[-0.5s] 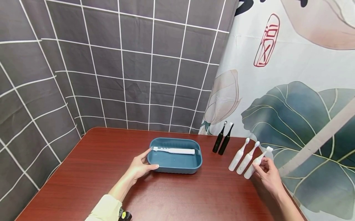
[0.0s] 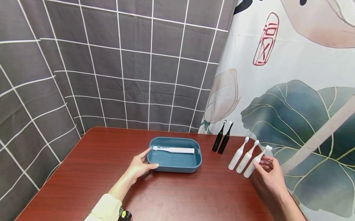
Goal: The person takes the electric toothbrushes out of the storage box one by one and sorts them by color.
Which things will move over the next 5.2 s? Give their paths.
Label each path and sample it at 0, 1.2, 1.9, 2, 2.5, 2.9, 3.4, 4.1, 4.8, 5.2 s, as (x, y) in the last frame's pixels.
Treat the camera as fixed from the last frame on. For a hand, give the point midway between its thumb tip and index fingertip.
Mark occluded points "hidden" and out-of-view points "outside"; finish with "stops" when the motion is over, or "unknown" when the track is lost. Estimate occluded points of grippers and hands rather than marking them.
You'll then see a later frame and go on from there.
white electric toothbrush: (175, 150) (175, 150) (175, 150) (175, 150) (175, 150) (175, 150) (173, 150) (173, 152) (178, 140) (188, 135)
right hand: (263, 161) (197, 142) (181, 144) (180, 144) (174, 148) (173, 151) (171, 152) (173, 153) (179, 141) (188, 136)

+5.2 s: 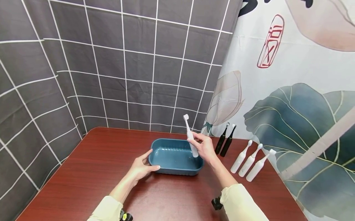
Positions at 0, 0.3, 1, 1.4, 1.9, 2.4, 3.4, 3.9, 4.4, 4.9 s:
white electric toothbrush: (191, 137) (203, 137) (230, 149) (242, 160) (263, 170) (274, 174) (271, 172) stops
right hand: (191, 138) (203, 137) (229, 151) (242, 162) (263, 170) (275, 174) (271, 172) (270, 173) (276, 174) (277, 176)

